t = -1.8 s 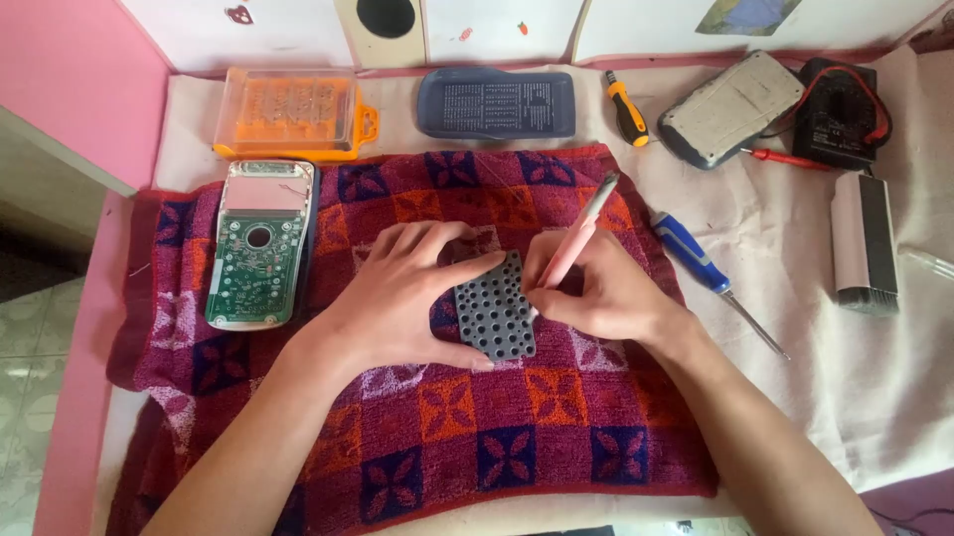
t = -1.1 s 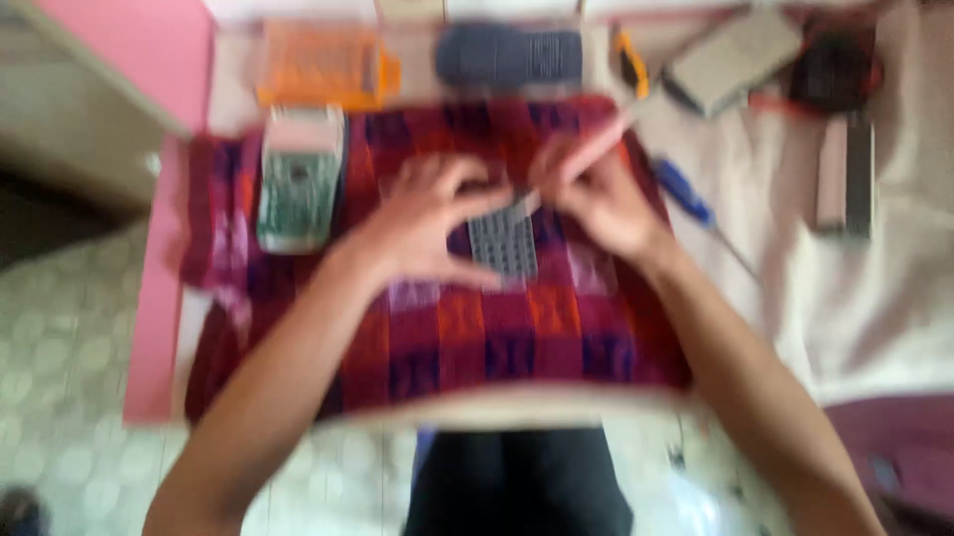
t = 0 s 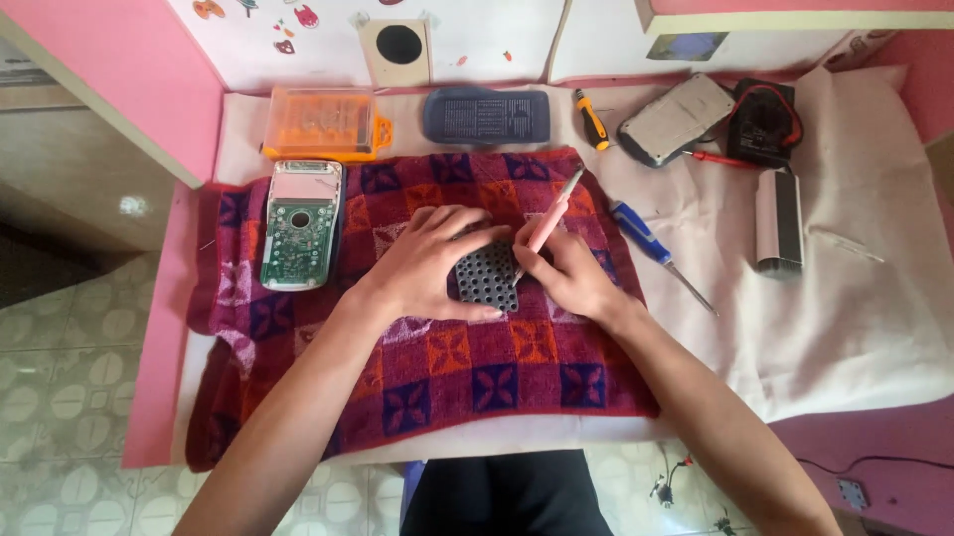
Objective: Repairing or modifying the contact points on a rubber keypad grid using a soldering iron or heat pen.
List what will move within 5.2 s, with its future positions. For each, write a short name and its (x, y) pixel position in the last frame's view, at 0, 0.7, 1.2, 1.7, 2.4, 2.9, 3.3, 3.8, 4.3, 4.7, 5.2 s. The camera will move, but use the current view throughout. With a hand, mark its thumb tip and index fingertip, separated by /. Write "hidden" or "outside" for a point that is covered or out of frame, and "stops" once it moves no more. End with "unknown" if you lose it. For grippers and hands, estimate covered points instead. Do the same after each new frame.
pink pen tool: (549, 223) (561, 219) (545, 230) (545, 229) (545, 236) (565, 225) (544, 239) (564, 229) (541, 237) (530, 234) (561, 229)
right hand: (516, 248)/(511, 252) (525, 248)/(520, 251) (506, 256)/(505, 257) (505, 257)/(502, 255) (507, 261)/(508, 260) (516, 256)/(520, 255) (499, 268)/(501, 263) (520, 255)/(521, 252) (494, 260)/(496, 255) (487, 264)/(487, 259) (518, 255)/(520, 251)

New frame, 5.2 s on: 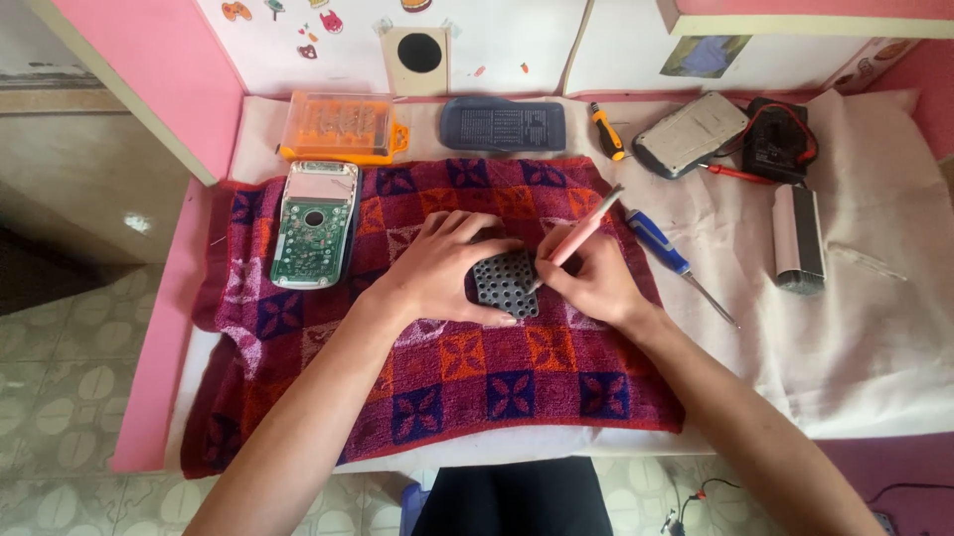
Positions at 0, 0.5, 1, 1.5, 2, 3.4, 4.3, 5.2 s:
pink pen tool: (577, 237) (541, 243) (520, 244) (540, 232) (530, 239) (531, 240) (524, 242) (523, 247)
right hand: (533, 263)/(534, 259) (495, 271)/(497, 271) (477, 274)/(485, 269) (490, 258)/(492, 252) (487, 266)/(490, 264) (487, 265)/(491, 264) (483, 268)/(486, 266) (478, 272)/(484, 274)

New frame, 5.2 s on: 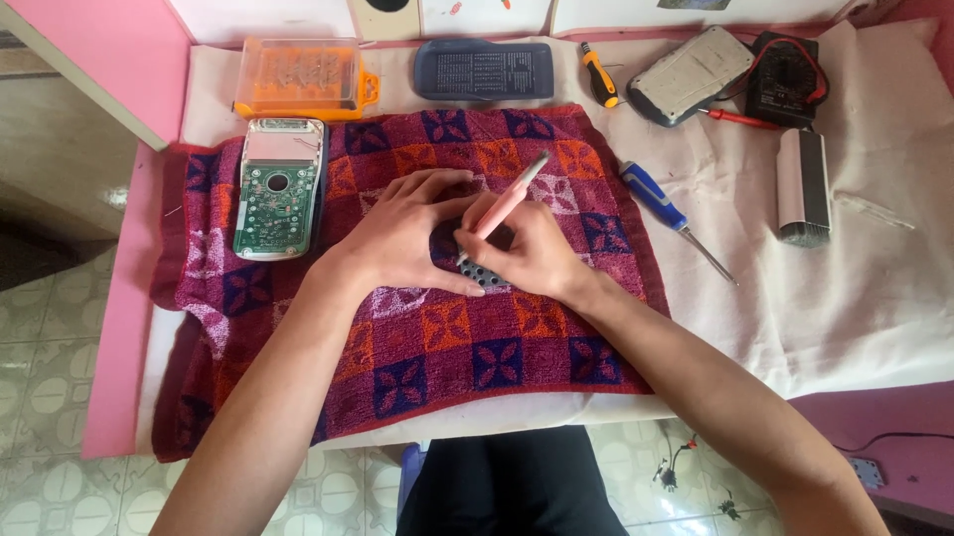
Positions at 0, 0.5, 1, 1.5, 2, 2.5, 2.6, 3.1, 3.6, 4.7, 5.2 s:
pink pen tool: (505, 205) (516, 196) (518, 196) (520, 194) (516, 195) (511, 204) (506, 205) (509, 201) (511, 201) (521, 195) (508, 206)
right hand: (457, 236)/(464, 237) (472, 227)/(477, 228) (474, 225)/(480, 228) (473, 227)/(478, 227) (471, 226)/(473, 228) (465, 229)/(469, 229) (458, 233)/(466, 233) (465, 230)/(469, 228) (464, 228)/(468, 227) (475, 224)/(476, 229) (458, 236)/(466, 237)

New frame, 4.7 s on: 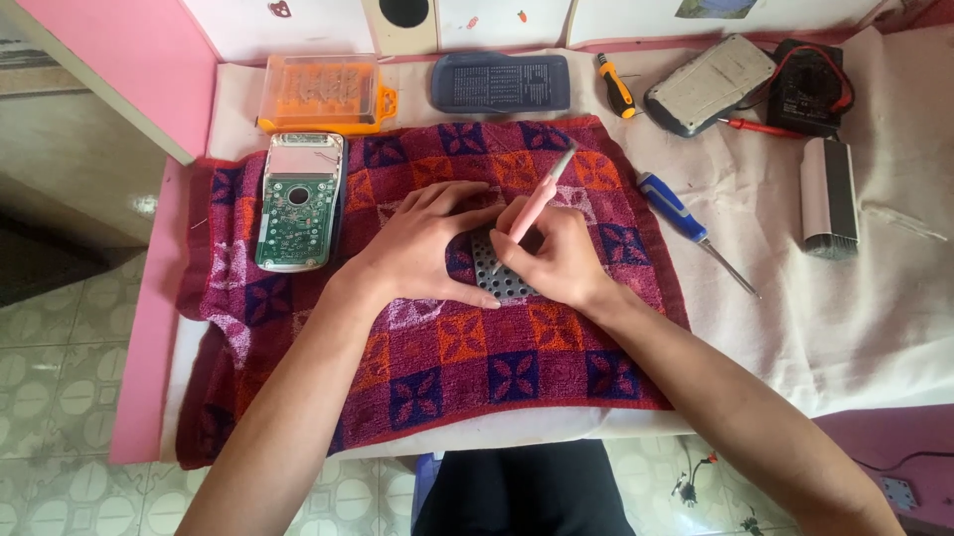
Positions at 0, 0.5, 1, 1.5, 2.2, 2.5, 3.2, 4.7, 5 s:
pink pen tool: (537, 205) (524, 217) (533, 215) (525, 223) stops
right hand: (490, 234)/(492, 239) (474, 246)/(482, 247) (487, 243)/(490, 242) (480, 253)/(483, 253) stops

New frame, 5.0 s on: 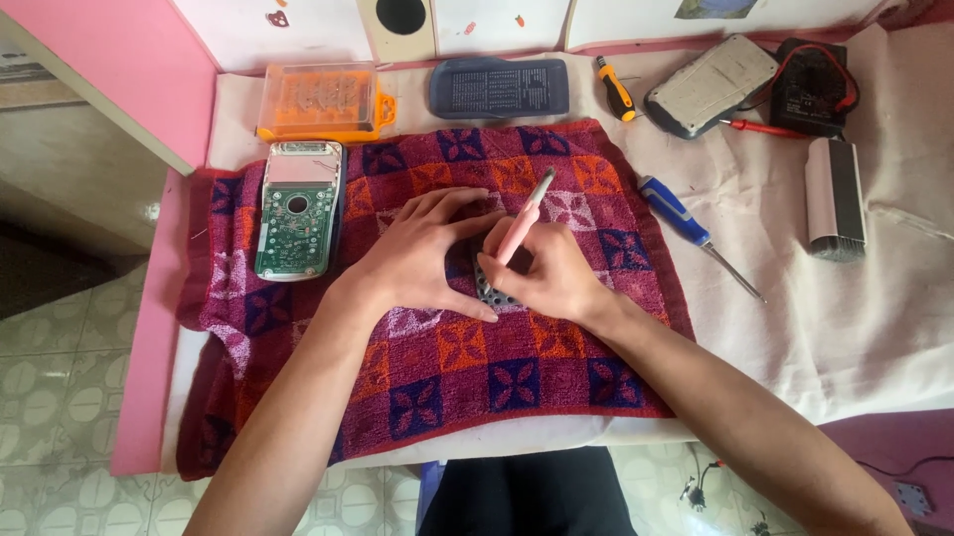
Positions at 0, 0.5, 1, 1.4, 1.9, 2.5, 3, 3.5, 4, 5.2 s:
right hand: (478, 261)/(483, 260) (480, 258)/(485, 257) (490, 252)/(493, 253) (482, 254)/(484, 255) (479, 258)/(483, 257) (485, 252)/(492, 253) (492, 249)/(492, 251) (486, 254)/(488, 256) (483, 256)/(488, 256) (494, 247)/(496, 250)

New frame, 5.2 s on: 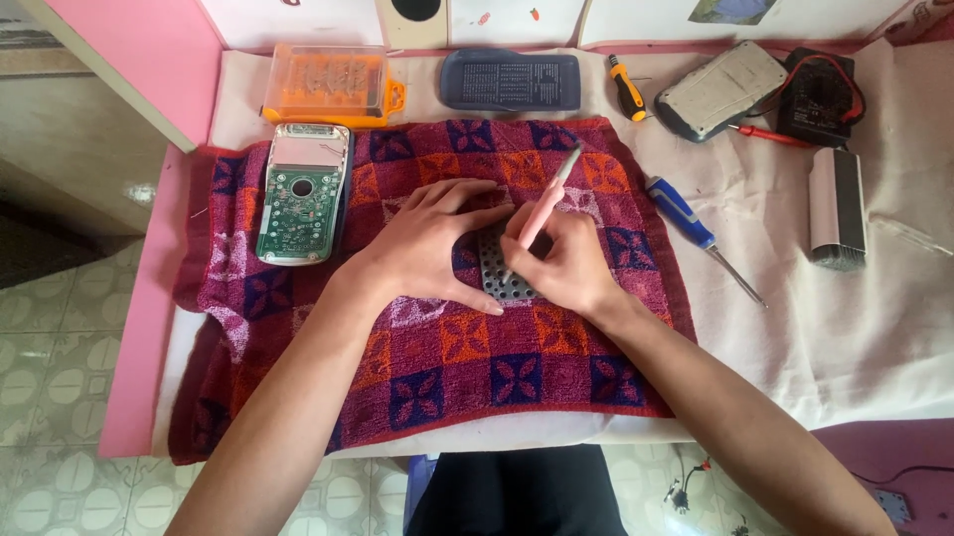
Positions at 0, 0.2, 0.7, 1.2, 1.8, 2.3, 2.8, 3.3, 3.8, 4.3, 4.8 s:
pink pen tool: (543, 211) (542, 210) (540, 212) (532, 219) (577, 217) (572, 221) (566, 225) (568, 222) stops
left hand: (502, 324)/(512, 209) (502, 324)/(512, 208) (502, 325)/(512, 210) (500, 323)/(510, 210) (498, 309)/(507, 183) (493, 273)/(491, 261) (503, 303)/(501, 277) stops
right hand: (502, 240)/(503, 243) (499, 241)/(501, 242) (494, 245)/(495, 245) (483, 249)/(490, 252) (519, 242)/(526, 241) (515, 248)/(523, 249) (513, 252)/(519, 254) (514, 245)/(522, 249) (512, 248)/(520, 252) (512, 250)/(520, 253) (518, 243)/(524, 246)

